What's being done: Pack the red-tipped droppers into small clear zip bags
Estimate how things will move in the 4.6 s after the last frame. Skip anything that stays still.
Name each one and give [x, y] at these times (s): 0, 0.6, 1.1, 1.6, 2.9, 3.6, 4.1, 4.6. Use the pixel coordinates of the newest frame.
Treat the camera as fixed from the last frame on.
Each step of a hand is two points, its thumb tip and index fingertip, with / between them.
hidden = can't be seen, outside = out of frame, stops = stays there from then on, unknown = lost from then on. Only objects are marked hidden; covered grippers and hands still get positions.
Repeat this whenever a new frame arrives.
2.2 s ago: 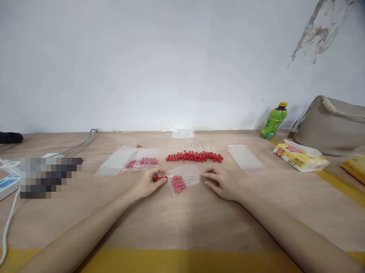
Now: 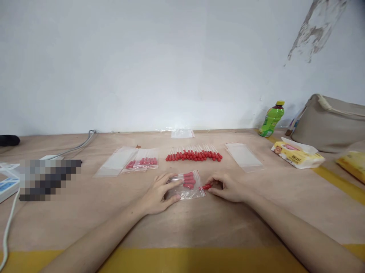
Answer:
clear zip bag of droppers: [187, 186] [187, 184] [185, 185] [187, 186] [173, 178] [153, 165] [144, 159] [146, 157]
red-tipped dropper: [197, 190] [193, 185] [189, 188] hidden hidden hidden hidden hidden
left hand: [180, 196]/[185, 181] [181, 197]/[188, 183] [181, 197]/[189, 183] [179, 195]/[187, 182] [165, 173]/[162, 164] unknown
right hand: [209, 190]/[207, 187] [204, 184]/[202, 183] [199, 184]/[201, 187] [200, 186]/[204, 174] [195, 201]/[186, 183] [202, 187]/[196, 180] [234, 156]/[238, 156] [239, 150]/[240, 152]

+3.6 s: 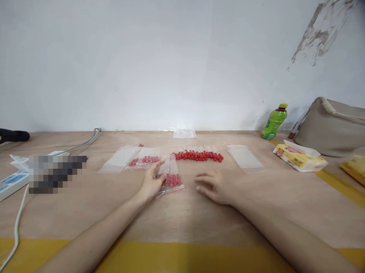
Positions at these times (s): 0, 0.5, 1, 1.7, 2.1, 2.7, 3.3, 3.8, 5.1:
clear zip bag of droppers: [156, 163] [146, 157] [149, 155] stops
clear zip bag: [245, 157] [241, 154] [241, 155] [184, 182] [189, 180] [190, 178] [190, 178] [191, 178] [193, 177]
red-tipped dropper: hidden hidden hidden hidden hidden [163, 150] [158, 175] [163, 175] [184, 176]
right hand: [202, 186]/[196, 179] [235, 157]/[240, 158] [241, 152]/[241, 153] [197, 190]/[192, 187] [197, 186]/[195, 185] [198, 189]/[193, 176] stops

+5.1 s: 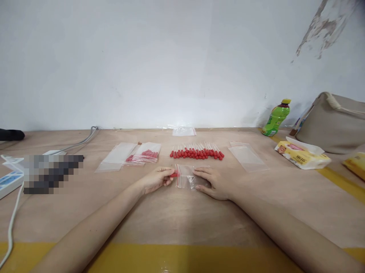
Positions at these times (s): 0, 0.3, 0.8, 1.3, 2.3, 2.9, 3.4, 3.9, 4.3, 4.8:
red-tipped dropper: [184, 176] [186, 176] [181, 177] [184, 175] [185, 178] [187, 178] [190, 179] [192, 177] stops
left hand: [177, 171]/[177, 176] [179, 169]/[174, 180] [178, 182]/[184, 179] [179, 179]/[182, 176] [182, 177]/[181, 178] [182, 183]/[173, 178] [180, 182]/[176, 180] [180, 185]/[178, 181] [179, 185]/[178, 180] [175, 181]/[181, 175]
right hand: [198, 189]/[193, 173] [198, 188]/[193, 173] [204, 188]/[198, 170] [205, 188]/[199, 171] [208, 191]/[201, 169] [209, 188]/[203, 170] [210, 188]/[204, 170] [210, 188]/[203, 170] [210, 188]/[203, 170] [208, 181]/[202, 170]

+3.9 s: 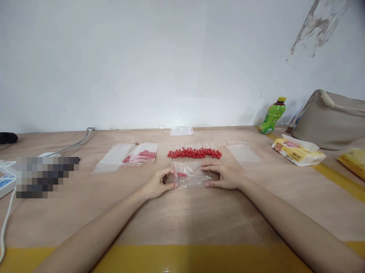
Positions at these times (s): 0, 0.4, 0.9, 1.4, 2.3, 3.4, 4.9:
red-tipped dropper: hidden hidden hidden [171, 150] [152, 172] [177, 168] [183, 168]
left hand: [178, 185]/[176, 181] [177, 185]/[176, 180] [173, 180]/[179, 175] [170, 153]/[169, 154] [139, 173]/[143, 172] [172, 168]/[170, 166] [175, 169]/[177, 165]
right hand: [208, 187]/[201, 169] [208, 187]/[201, 169] [206, 180]/[200, 170] stops

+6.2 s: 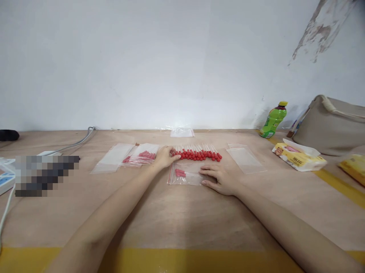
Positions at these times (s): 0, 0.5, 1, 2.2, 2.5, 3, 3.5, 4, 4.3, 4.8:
red-tipped dropper: [173, 151] [173, 151] [165, 152] [174, 177] [179, 175] [180, 176] [184, 177] [187, 178] stops
left hand: [180, 156]/[176, 154] [179, 157]/[174, 155] [154, 154]/[155, 153] [163, 179]/[165, 176] [169, 177]/[171, 174] [172, 179]/[173, 176] [175, 179]/[172, 179] [176, 180]/[168, 182] [175, 178]/[168, 180] [175, 156]/[171, 160]

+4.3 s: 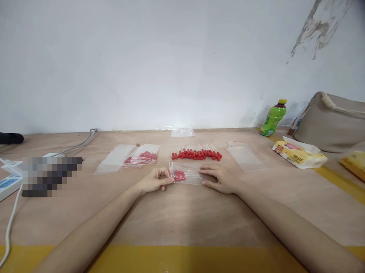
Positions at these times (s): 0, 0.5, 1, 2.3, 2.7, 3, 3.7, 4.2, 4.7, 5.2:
red-tipped dropper: hidden [174, 151] [167, 147] [176, 170] [176, 170] [178, 171] [184, 172] stops
left hand: [175, 177]/[169, 179] [176, 156]/[172, 159] [159, 155]/[159, 153] [166, 170]/[168, 169] [177, 168]/[173, 168] [172, 171]/[174, 169] [177, 168]/[174, 169] [174, 164]/[170, 170] [173, 165]/[168, 171] [173, 156]/[169, 159]

